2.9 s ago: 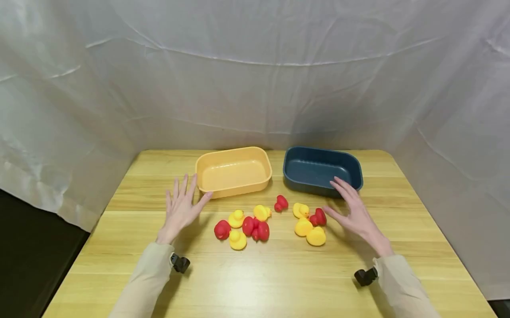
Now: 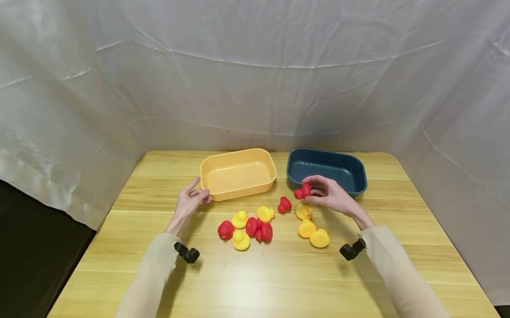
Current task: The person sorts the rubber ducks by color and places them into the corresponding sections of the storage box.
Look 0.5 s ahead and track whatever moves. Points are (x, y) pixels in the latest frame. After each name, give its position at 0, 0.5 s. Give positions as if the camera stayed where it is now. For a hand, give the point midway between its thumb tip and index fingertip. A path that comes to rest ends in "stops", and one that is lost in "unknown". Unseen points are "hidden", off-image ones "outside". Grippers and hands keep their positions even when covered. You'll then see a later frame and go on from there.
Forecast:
small red rubber duck: (303, 192) (283, 177)
right hand: (306, 191) (285, 177)

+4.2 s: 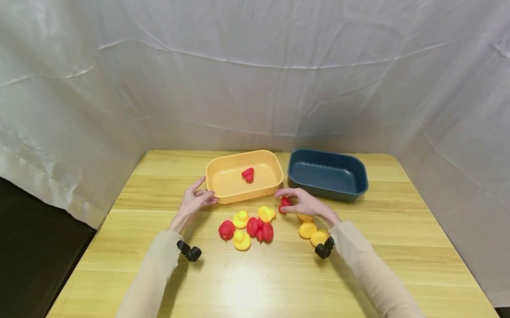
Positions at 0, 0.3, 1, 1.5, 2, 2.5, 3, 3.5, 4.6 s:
small red rubber duck: (285, 205) (285, 205) (286, 207) (285, 207) (284, 205) (279, 201) (273, 192) (265, 185) (243, 177)
right hand: (280, 204) (281, 205) (283, 208) (283, 207) (282, 205) (280, 201) (274, 193) (265, 185) (243, 178)

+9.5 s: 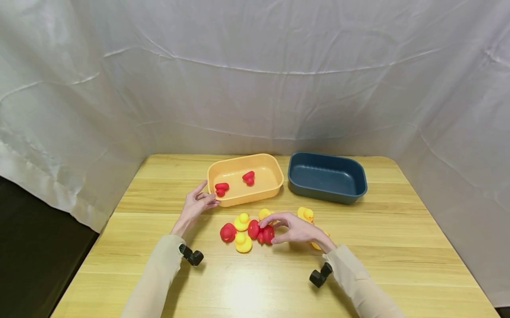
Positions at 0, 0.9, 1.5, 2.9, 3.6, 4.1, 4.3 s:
red rubber duck: (266, 235) (268, 237) (270, 238) (269, 231) (264, 214) (260, 195) (258, 190)
right hand: (268, 234) (269, 240) (271, 239) (267, 228) (263, 212) (260, 195) (258, 189)

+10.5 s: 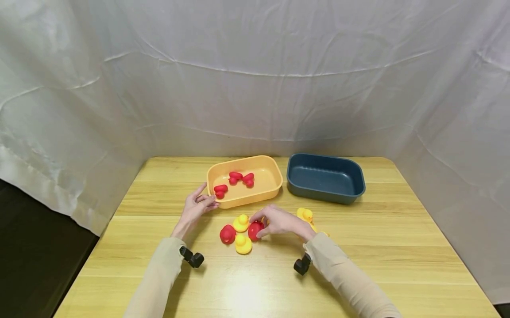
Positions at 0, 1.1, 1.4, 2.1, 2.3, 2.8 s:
red rubber duck: (256, 231) (255, 222) (254, 215) (259, 192) (262, 188) (266, 174)
right hand: (254, 230) (254, 222) (253, 215) (261, 192) (263, 187) (267, 173)

